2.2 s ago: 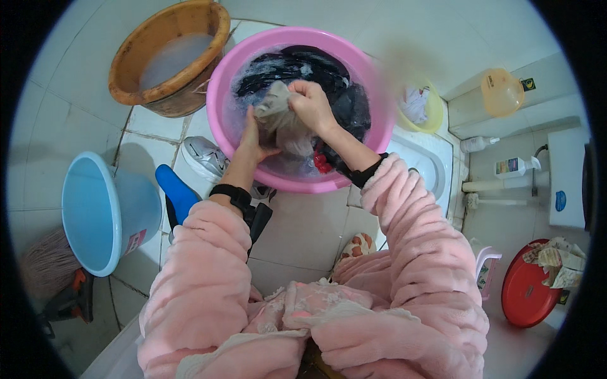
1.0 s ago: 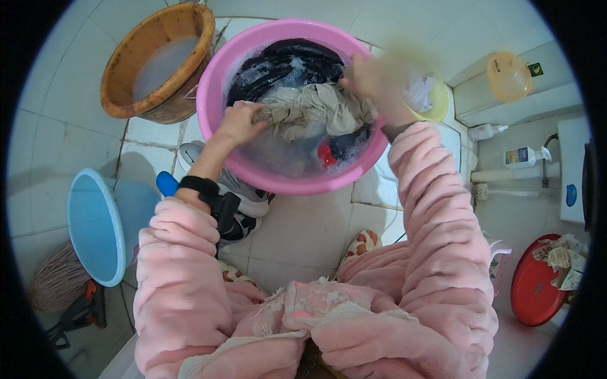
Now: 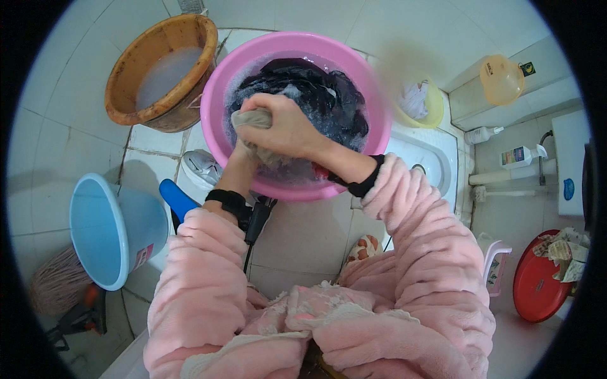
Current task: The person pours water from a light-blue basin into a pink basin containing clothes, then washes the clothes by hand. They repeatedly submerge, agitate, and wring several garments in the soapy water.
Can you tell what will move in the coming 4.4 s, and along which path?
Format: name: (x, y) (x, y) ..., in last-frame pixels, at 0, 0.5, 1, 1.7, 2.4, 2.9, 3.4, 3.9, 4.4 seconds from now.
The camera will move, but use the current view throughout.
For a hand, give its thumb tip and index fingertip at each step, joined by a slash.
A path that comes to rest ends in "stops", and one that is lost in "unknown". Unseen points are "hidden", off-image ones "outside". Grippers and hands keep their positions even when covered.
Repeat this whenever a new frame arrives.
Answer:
beige garment: (256, 128) (298, 118) (292, 115) (283, 125) (302, 117) (288, 133) (298, 150) (268, 117) (324, 132)
left hand: (245, 103)/(273, 99) (268, 98)/(260, 103) (272, 143)/(268, 122) (258, 114)/(267, 117) (275, 89)/(286, 95) (269, 156)/(264, 125) (276, 140)/(272, 143) (263, 89)/(286, 84) (287, 125)/(284, 116)
right hand: (248, 127)/(250, 114) (316, 91)/(331, 91) (305, 125)/(297, 104) (279, 100)/(275, 99) (306, 80)/(318, 76) (311, 147)/(308, 115) (321, 137)/(324, 123) (266, 111)/(278, 97) (348, 109)/(346, 93)

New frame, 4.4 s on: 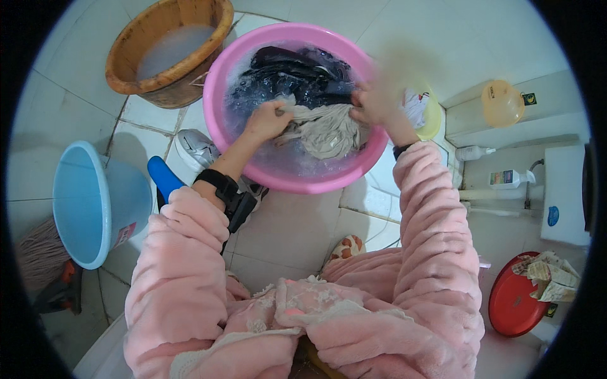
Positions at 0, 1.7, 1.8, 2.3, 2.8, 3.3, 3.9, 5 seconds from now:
beige garment: (324, 128) (285, 130) (285, 130) (301, 113) (308, 132) (350, 34) (295, 54) (303, 81)
left hand: (289, 116)/(287, 106) (259, 116)/(256, 94) (262, 122)/(256, 103) (282, 77)/(270, 71) (307, 110)/(291, 64) (341, 122)/(328, 78) (249, 20)/(268, 9) (255, 34)/(259, 37)
right hand: (351, 109)/(352, 93) (287, 145)/(288, 133) (291, 140)/(290, 135) (335, 102)/(344, 89) (329, 110)/(333, 88) outside (361, 85)/(335, 98) (322, 76)/(292, 74)

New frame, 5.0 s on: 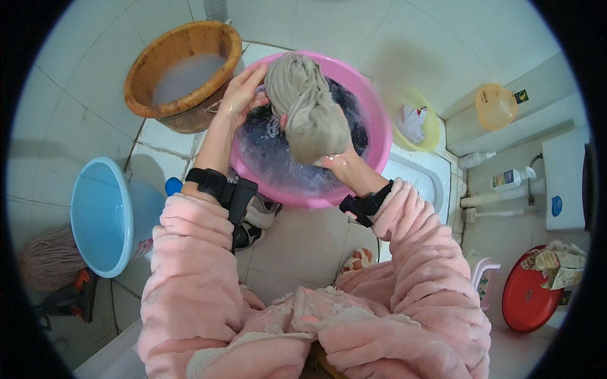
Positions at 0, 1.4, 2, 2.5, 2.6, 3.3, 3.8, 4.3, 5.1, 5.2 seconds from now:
beige garment: (308, 106) (309, 92) (315, 82) (280, 143) (284, 152) (381, 100) (404, 115) (420, 127) stops
dark grey garment: (284, 101) (284, 101) (284, 101) (284, 101) (284, 101) (284, 101) (284, 101) (284, 101) (305, 133) (305, 133)
left hand: (264, 66)/(267, 68) (321, 78)/(300, 48) (265, 56)/(281, 58) (298, 106)/(306, 114) (313, 118)/(316, 126) (335, 94)/(341, 72) (298, 142)/(299, 139) (311, 162)/(303, 160) (278, 108)/(279, 113) (273, 106)/(271, 109)
right hand: (324, 101)/(298, 100) (324, 85)/(296, 86) (337, 67)/(349, 60) (293, 172)/(283, 164) (295, 191)/(284, 185) (417, 77)/(410, 69) (409, 109)/(414, 107) (314, 173)/(318, 163) (327, 104)/(340, 107) (332, 103)/(341, 109)

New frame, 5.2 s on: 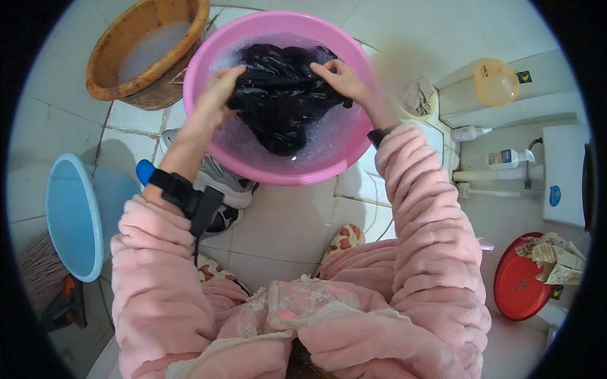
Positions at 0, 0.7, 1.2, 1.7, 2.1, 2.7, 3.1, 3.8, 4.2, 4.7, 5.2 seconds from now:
dark grey garment: (283, 99) (284, 89) (294, 110) (304, 102) (295, 113) (307, 100) (270, 99) (276, 95) (240, 89) (271, 119) (261, 114)
left hand: (244, 70)/(242, 74) (246, 107)/(242, 84) (284, 101)/(293, 106) (288, 100)/(292, 101) (273, 153)/(272, 128) (267, 95)/(260, 98) (231, 72)/(216, 79) (256, 91)/(277, 97) (243, 78)/(260, 76) (249, 115)/(233, 98) (244, 104)/(257, 113)
right hand: (314, 65)/(326, 71) (333, 107)/(340, 84) (283, 101)/(291, 95) (317, 94)/(323, 99) (314, 144)/(305, 130) (343, 68)/(332, 65) (312, 118)/(303, 114) (290, 94)/(278, 79) (242, 90)/(247, 67) (287, 128)/(282, 113) (265, 104)/(256, 98)

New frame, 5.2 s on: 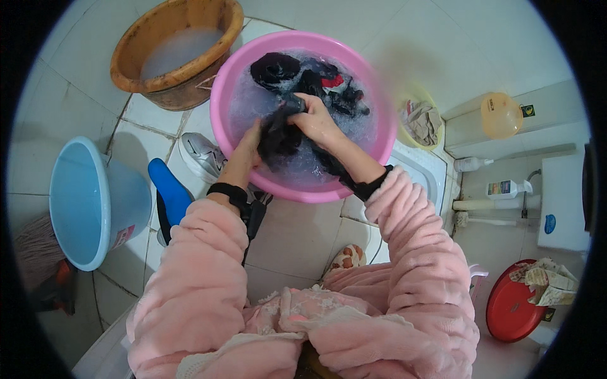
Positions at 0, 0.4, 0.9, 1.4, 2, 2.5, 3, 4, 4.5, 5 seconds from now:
dark grey garment: (282, 131) (246, 122) (268, 121) (271, 131) (252, 103) (264, 124) (290, 101) (293, 110) (284, 113) (290, 104)
left hand: (265, 118)/(276, 128) (247, 93)/(271, 97) (256, 100)/(238, 98) (246, 106)/(253, 118) (253, 96)/(266, 95) (263, 109)/(240, 97) (260, 91)/(272, 100) (273, 78)/(287, 86) (289, 95)/(286, 92) (281, 62)/(291, 56)
right hand: (290, 122)/(282, 115) (243, 124)/(251, 112) (278, 127)/(278, 107) (285, 119)/(281, 109) (243, 106)/(253, 94) (273, 150)/(268, 136) (296, 96)/(293, 79) (276, 104)/(271, 103) (268, 126)/(271, 124) (288, 109)/(284, 117)

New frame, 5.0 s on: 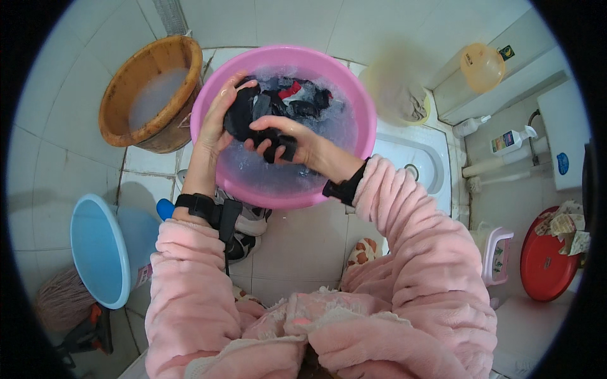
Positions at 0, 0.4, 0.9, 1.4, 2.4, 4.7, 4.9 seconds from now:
dark grey garment: (254, 121) (263, 129) (305, 81) (381, 77) (381, 77) (381, 77) hidden
black garment with red and white trim: (292, 98) (292, 98) (292, 98) (292, 98) (260, 119) (285, 112) (286, 127)
left hand: (234, 87)/(245, 77) (266, 110)/(255, 110) (263, 88)/(262, 93) (282, 136)/(277, 138) (225, 112)/(236, 113) (203, 21)/(211, 18) (219, 71)/(219, 74)
right hand: (253, 127)/(252, 135) (255, 149)/(254, 138) (316, 105)/(321, 86) (336, 99)/(337, 90) (270, 100)/(283, 104) unknown

